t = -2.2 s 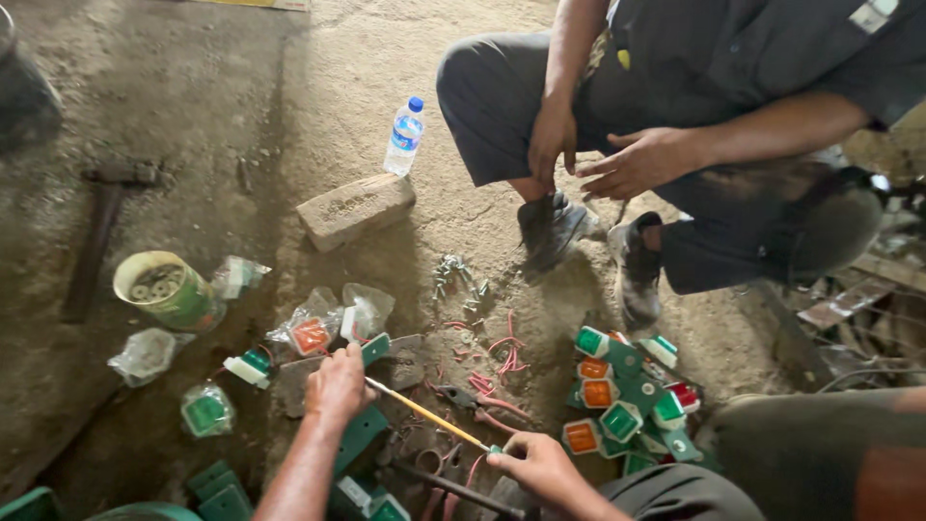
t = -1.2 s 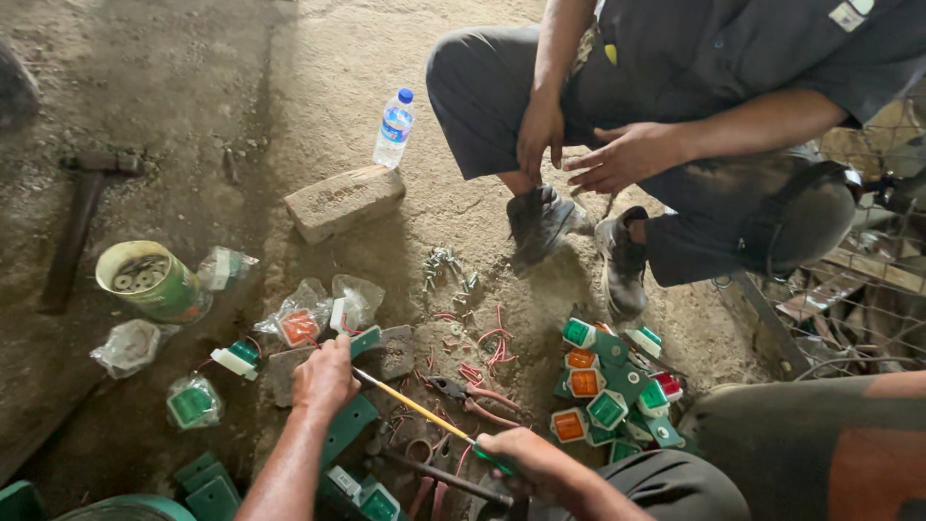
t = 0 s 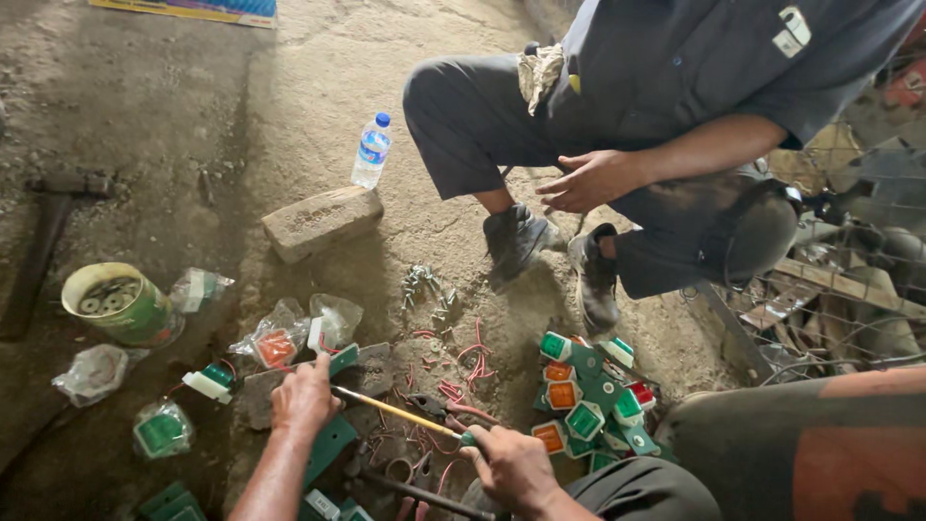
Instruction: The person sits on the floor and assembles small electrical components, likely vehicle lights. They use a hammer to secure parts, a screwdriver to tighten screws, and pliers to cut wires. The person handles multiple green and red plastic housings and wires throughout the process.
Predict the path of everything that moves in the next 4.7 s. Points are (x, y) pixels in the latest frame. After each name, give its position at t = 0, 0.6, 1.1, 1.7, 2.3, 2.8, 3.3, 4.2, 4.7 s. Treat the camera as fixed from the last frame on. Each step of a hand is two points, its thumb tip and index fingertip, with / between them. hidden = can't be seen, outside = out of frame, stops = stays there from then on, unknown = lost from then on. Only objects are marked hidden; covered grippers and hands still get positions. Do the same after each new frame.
screwdriver with yellow shaft and green handle: (422, 423) (424, 431) (419, 435) (419, 440) (414, 431) (412, 435) (412, 432) (406, 406) (410, 414)
left hand: (336, 399)/(324, 364) (331, 393)/(332, 366) (323, 392)/(320, 374) (322, 394)/(320, 374) (322, 391)/(320, 369) (324, 392)/(325, 360) (323, 390)/(319, 364) (318, 388)/(308, 368) (321, 381)/(306, 364)
right hand: (470, 455)/(476, 442) (464, 458)/(475, 472) (459, 466)/(463, 460) (455, 458)/(459, 469) (458, 454)/(449, 459) (452, 457)/(439, 447) (454, 447)/(437, 447) (448, 440)/(445, 417) (457, 440)/(455, 428)

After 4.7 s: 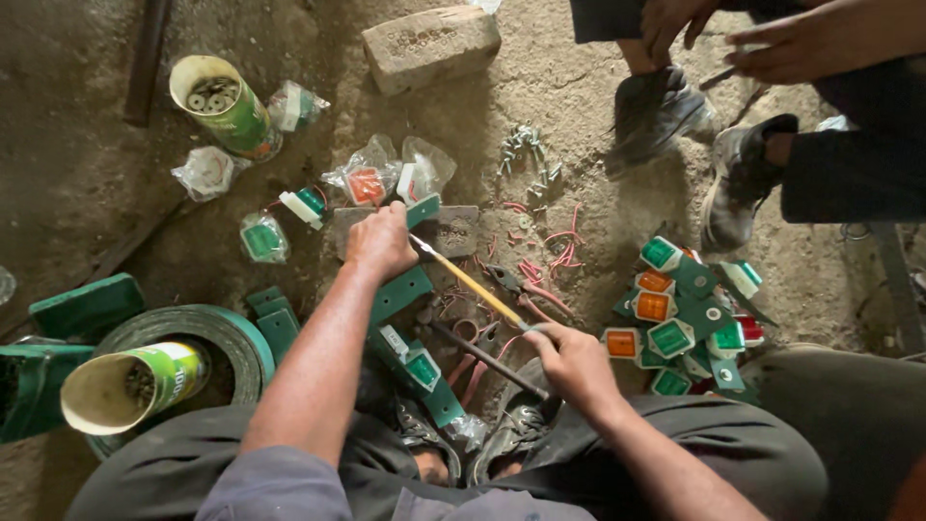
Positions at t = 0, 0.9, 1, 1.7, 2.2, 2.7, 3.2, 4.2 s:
screwdriver with yellow shaft and green handle: (492, 300) (484, 308) (481, 306) (475, 300) (477, 308) stops
left hand: (408, 243)/(395, 221) (401, 242)/(394, 222) (400, 241)/(394, 220) (397, 243)/(387, 223) (395, 244)/(389, 221) (396, 245)/(389, 223) (392, 243)/(386, 220) (389, 250)/(381, 224)
right hand: (535, 339)/(535, 326) (520, 344)/(519, 364) (524, 339)/(518, 361) (522, 340)/(521, 344) (524, 339)/(517, 363) (520, 341)/(513, 369) (513, 338)/(503, 362) (510, 345)/(514, 357)

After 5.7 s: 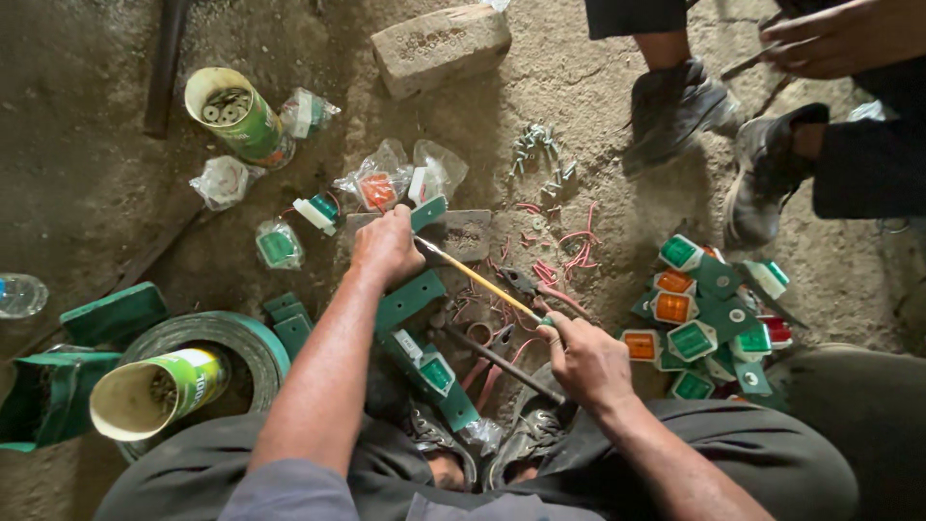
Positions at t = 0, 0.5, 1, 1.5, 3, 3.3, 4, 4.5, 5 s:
screwdriver with yellow shaft and green handle: (503, 295) (493, 295) (496, 298) (487, 305) (506, 304) (498, 313) (491, 301) (515, 278) (523, 226)
green bracket with red marker light: (399, 234) (393, 227) (396, 233) (392, 232) (405, 229) (406, 232) (403, 223) (424, 241) (468, 248)
left hand: (408, 246)/(400, 225) (418, 242)/(398, 223) (411, 243)/(398, 224) (403, 244)/(395, 220) (416, 238)/(409, 218) (416, 250)/(410, 228) (411, 239)/(398, 210) (453, 232)/(407, 201) (456, 220)/(462, 220)
right hand: (541, 339)/(542, 330) (538, 343)/(536, 318) (539, 330)/(535, 301) (525, 337)/(516, 330) (542, 331)/(537, 306) (529, 349)/(516, 339) (526, 335)/(517, 331) (520, 333)/(525, 319) (505, 278)/(514, 256)

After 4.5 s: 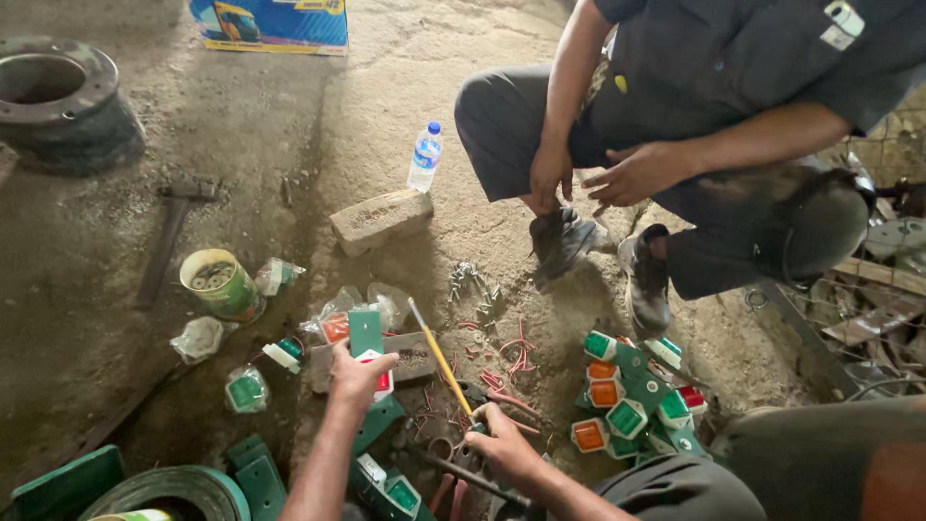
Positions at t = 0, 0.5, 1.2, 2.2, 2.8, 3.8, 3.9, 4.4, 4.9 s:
screwdriver with yellow shaft and green handle: (454, 385) (450, 337) (436, 318) (455, 380) (432, 388) (419, 409) (420, 409) (422, 419) (431, 427)
green bracket with red marker light: (372, 368) (408, 363) (416, 388) (368, 389) (334, 359) (332, 375) (332, 375) (326, 382) (330, 386)
left hand: (395, 355)/(354, 337) (395, 341)/(401, 342) (379, 386)/(399, 384) (381, 382)/(374, 368) (357, 373)/(327, 338) (358, 375)/(321, 350) (357, 378)/(323, 349) (345, 383)/(327, 359) (355, 392)/(356, 347)
right hand: (467, 434)/(470, 422) (442, 381)/(449, 365) (445, 362)/(441, 348) (468, 420)/(472, 399) (463, 437)/(461, 403) (459, 455)/(453, 428) (458, 453)/(452, 423) (464, 453)/(453, 442) (462, 463)/(458, 441)

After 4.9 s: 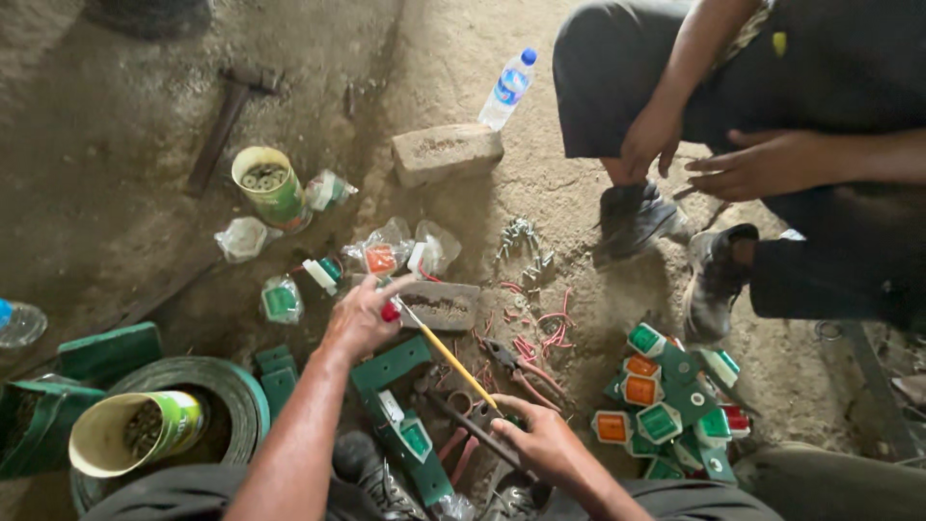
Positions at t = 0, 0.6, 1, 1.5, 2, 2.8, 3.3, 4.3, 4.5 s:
screwdriver with yellow shaft and green handle: (469, 378) (477, 378) (477, 376) (462, 375) (488, 377) stops
green bracket with red marker light: (376, 310) (384, 316) (378, 314) (339, 322) (371, 310) (384, 318) (385, 318) (381, 317) (377, 321)
left hand: (399, 322)/(409, 278) (408, 324)/(408, 304) (403, 328)/(403, 308) (370, 322)/(377, 313) (395, 330)/(403, 310) (411, 330)/(418, 313) (419, 323)/(414, 280) (410, 324)/(411, 305) (405, 319)/(403, 284)
right hand: (494, 423)/(492, 399) (506, 423)/(517, 403) (511, 418)/(520, 395) (501, 421)/(510, 400) (524, 422)/(532, 402) (529, 419)/(530, 426) (518, 421)/(525, 408) (507, 426)/(516, 416) (514, 420)/(525, 407)

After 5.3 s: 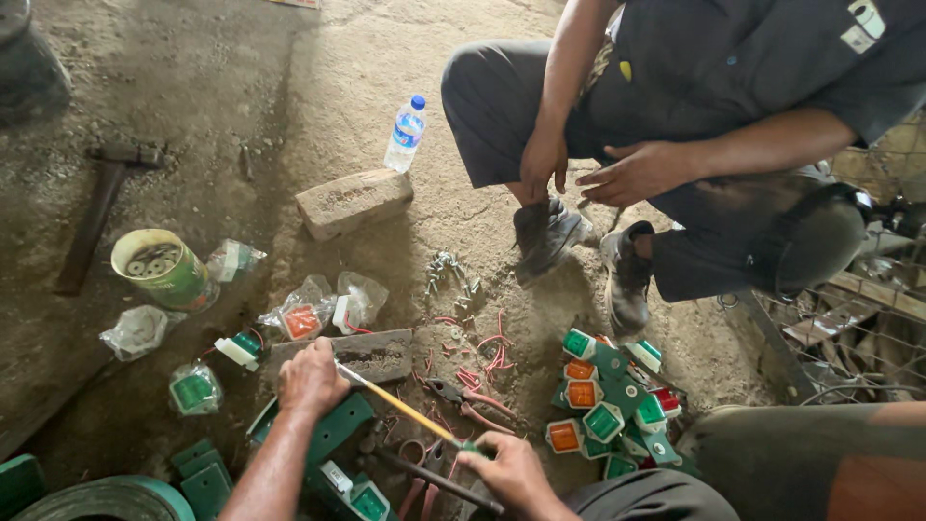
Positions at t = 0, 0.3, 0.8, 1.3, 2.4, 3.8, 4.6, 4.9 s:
screwdriver with yellow shaft and green handle: (425, 421) (426, 416) (419, 407) (412, 420) (406, 417) (410, 410) (414, 404) (416, 401)
green bracket with red marker light: (305, 385) (307, 381) (299, 375) (293, 382) (286, 375) stops
right hand: (461, 456)/(471, 451) (467, 451)/(478, 448) (462, 448)/(470, 434) (458, 459)/(462, 464) (452, 439)/(449, 469) (450, 447)/(457, 436) (463, 434)/(453, 408) (466, 426)/(466, 403)

